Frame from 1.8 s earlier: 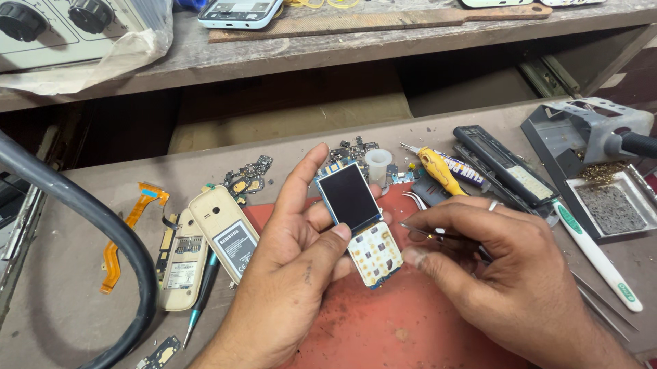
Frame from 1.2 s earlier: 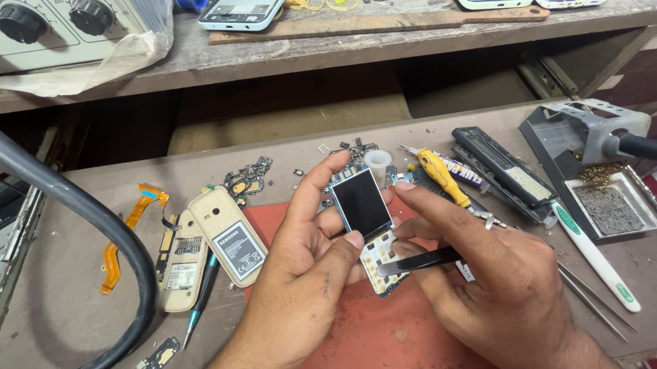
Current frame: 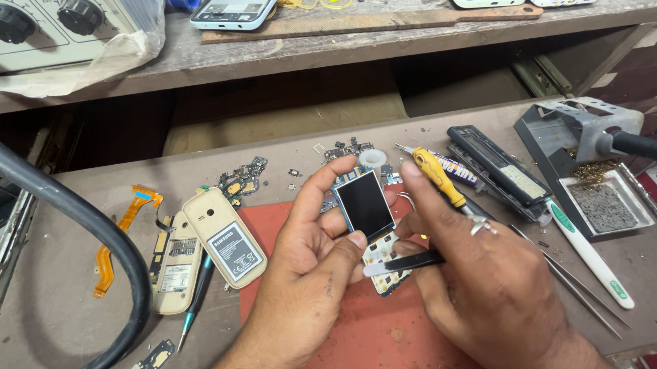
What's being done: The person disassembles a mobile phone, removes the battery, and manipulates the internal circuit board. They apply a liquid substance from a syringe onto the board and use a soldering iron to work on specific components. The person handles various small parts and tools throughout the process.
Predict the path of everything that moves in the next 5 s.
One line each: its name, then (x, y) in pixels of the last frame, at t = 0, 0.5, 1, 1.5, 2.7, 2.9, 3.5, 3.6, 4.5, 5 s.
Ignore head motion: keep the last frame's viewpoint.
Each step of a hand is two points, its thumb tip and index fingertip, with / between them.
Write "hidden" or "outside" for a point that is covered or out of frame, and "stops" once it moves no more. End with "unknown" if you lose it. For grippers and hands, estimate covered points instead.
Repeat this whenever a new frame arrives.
white keypad membrane: (386, 263) (383, 264) (382, 271) (390, 278) (513, 150) (514, 151) (512, 145) (504, 146) (497, 145) (497, 145)
black tweezers: (408, 263) (396, 267) (400, 268) (406, 264) (558, 135) (553, 124) (530, 125) (527, 127) (453, 229) (456, 236)
left hand: (360, 240)/(351, 164) (359, 246)/(349, 169) (353, 248)/(346, 172) (357, 247)/(351, 169) (368, 243)/(358, 170) (366, 244)/(359, 169) (371, 246)/(362, 171) (370, 245)/(364, 171) (368, 231)/(355, 159) (365, 232)/(346, 157)
right hand: (430, 257)/(412, 166) (426, 264)/(400, 185) (419, 273)/(404, 189) (422, 274)/(408, 257) (534, 132)/(541, 118) (538, 138)/(536, 123) (537, 143)/(517, 106) (530, 148)/(507, 109) (434, 241)/(420, 212) (419, 250)/(413, 237)

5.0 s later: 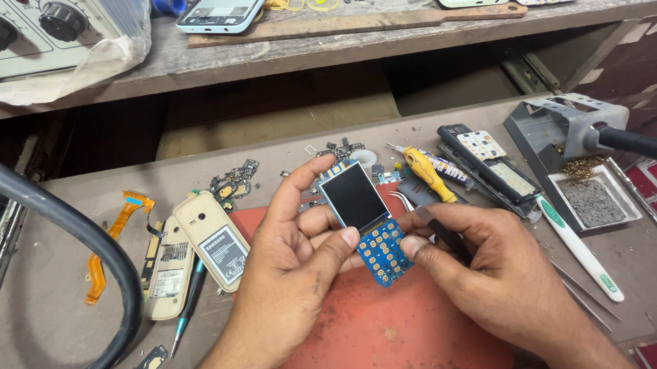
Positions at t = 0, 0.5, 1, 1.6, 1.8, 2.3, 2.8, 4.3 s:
blue phone circuit board with screen: (366, 222) (368, 225) (365, 226) (363, 229) (364, 228) (368, 219) (382, 215) (384, 214)
black tweezers: (447, 235) (438, 244) (426, 250) (424, 260) (423, 260) (431, 231) (441, 220) (473, 188)
yellow translucent tape: hidden hidden hidden hidden hidden (361, 191) (376, 184) (399, 198)
left hand: (354, 233)/(334, 158) (359, 242)/(346, 176) (375, 246)/(350, 169) (379, 246)/(339, 183) (376, 240)/(341, 180) (365, 286)/(372, 246) (373, 248)/(350, 212) (372, 254)/(356, 195)
right hand: (410, 250)/(404, 237) (401, 262)/(399, 251) (397, 266)/(402, 249) (398, 270)/(398, 251) (398, 267)/(402, 246) (403, 257)/(399, 239) (416, 254)/(412, 230) (451, 198)/(431, 192)

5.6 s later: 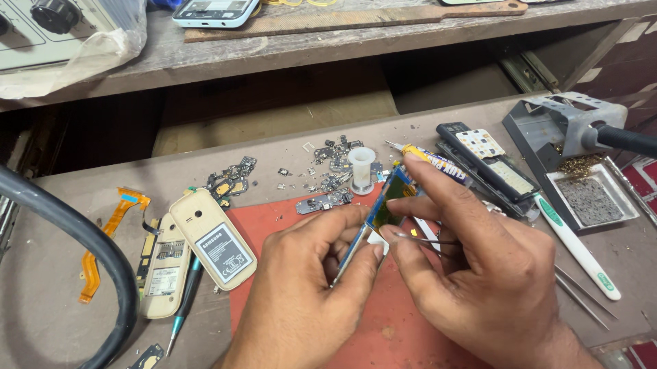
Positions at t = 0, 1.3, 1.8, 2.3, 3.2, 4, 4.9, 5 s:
blue phone circuit board with screen: (374, 220) (381, 225) (378, 222) (381, 228) (383, 221) (384, 231) stops
black tweezers: (431, 241) (410, 228) (424, 227) (418, 224) (448, 233) (436, 262) (448, 249) (448, 244)
yellow translucent tape: (392, 200) hidden (399, 182) (400, 189) (402, 200) (408, 203) (414, 207) (413, 206)
left hand: (373, 250)/(370, 217) (380, 263)/(380, 227) (380, 259)/(375, 214) (374, 259)/(374, 222) (367, 250)/(366, 214) (372, 259)/(367, 219) (366, 261)/(370, 225) (365, 259)/(369, 225)
right hand: (401, 237)/(418, 154) (402, 236)/(426, 133) (396, 231)/(433, 126) (418, 233)/(433, 133) (408, 239)/(423, 228) (426, 220)/(437, 211) (434, 211)/(445, 207) (427, 209)/(439, 202)

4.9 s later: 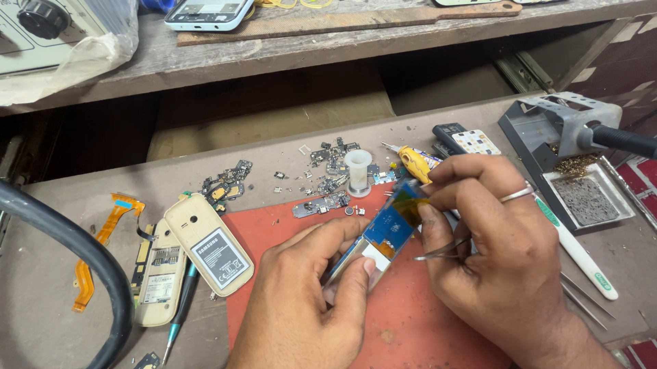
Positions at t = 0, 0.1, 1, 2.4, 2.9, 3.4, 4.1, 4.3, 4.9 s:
blue phone circuit board with screen: (382, 234) (382, 234) (384, 240) (378, 245) (381, 248) (382, 250) (378, 257) stops
black tweezers: (443, 251) (444, 246) (452, 234) (463, 225) (485, 199) (454, 203) (554, 175) (563, 168) (565, 161)
yellow translucent tape: (410, 209) (409, 208) (406, 209) (413, 213) (421, 216) (423, 213) (483, 153) (495, 160) (484, 162)
left hand: (362, 264)/(366, 227) (361, 262)/(365, 227) (366, 270)/(373, 234) (351, 266)/(364, 241) (351, 265)/(357, 236) (349, 271)/(361, 240) (349, 275)/(358, 248) stops
right hand: (429, 213)/(440, 209) (423, 211)/(435, 204) (416, 221)/(426, 211) (430, 212)/(438, 205) (435, 205)/(438, 213) (463, 205)/(442, 196) (491, 163)/(493, 145) (507, 151)/(509, 133) (507, 146)/(512, 146)

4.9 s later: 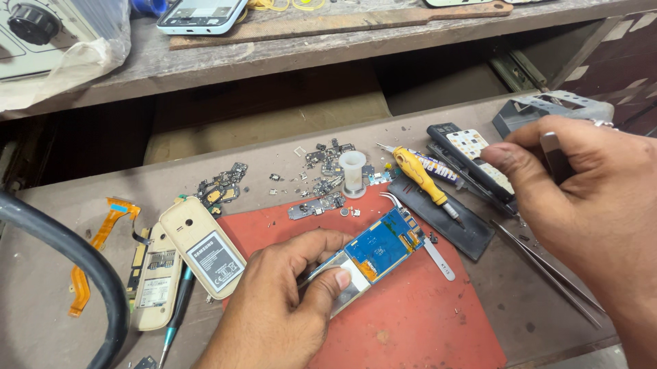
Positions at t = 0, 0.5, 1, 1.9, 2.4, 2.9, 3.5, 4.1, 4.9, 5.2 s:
blue phone circuit board with screen: (371, 256) (368, 256) (366, 256) (362, 250) (366, 248) (365, 245) (370, 249) (370, 247) (367, 238) (368, 230)
black tweezers: (555, 159) (529, 166) (523, 174) (453, 264) (452, 266) (450, 284) (440, 296) (529, 181) (463, 211) (439, 236)
yellow translucent tape: (475, 160) (467, 162) (480, 129) stops
left hand: (343, 273)/(354, 252) (343, 272)/(354, 254) (342, 275)/(355, 254) (339, 269)/(351, 248) (343, 269)/(353, 248) (340, 269)/(348, 247) (349, 267)/(357, 243) (346, 271)/(355, 247) (350, 271)/(351, 234) (374, 266)/(356, 222)
right hand: (497, 144)/(503, 144) (486, 156)/(491, 155) (496, 145)/(508, 109) (455, 252)/(418, 234) (439, 246)/(425, 232) (433, 261)/(419, 200) (431, 258)/(420, 198) (511, 143)/(496, 118) (441, 204)/(423, 158) (395, 248)/(389, 223)

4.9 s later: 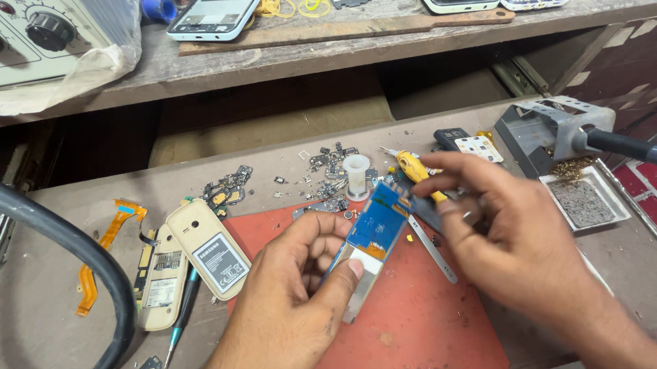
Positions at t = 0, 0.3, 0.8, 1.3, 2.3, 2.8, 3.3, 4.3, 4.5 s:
blue phone circuit board with screen: (372, 241) (373, 233) (363, 218) (359, 241) (361, 239) (367, 238) stops
black tweezers: (467, 214) (444, 240) (473, 210) (496, 210) (430, 208) (456, 233) stops
flux paste syringe: (433, 170) (433, 170) (433, 170) (433, 170) (433, 170) (426, 161) (432, 126) (541, 145) (497, 177)
left hand: (355, 273)/(356, 236) (379, 268)/(361, 225) (324, 239)/(342, 198) (321, 255)/(338, 223) (351, 272)/(350, 226) (346, 273)/(350, 232) (340, 273)/(354, 235) (362, 265)/(355, 211) (424, 258)/(399, 174)
right hand: (445, 208)/(427, 162) (399, 251)/(393, 226) (431, 214)/(417, 203) (463, 214)/(452, 183) (445, 212)/(454, 195) (433, 164)/(432, 156) (437, 140)/(449, 127) (561, 133)/(574, 107) (510, 173)/(503, 142)

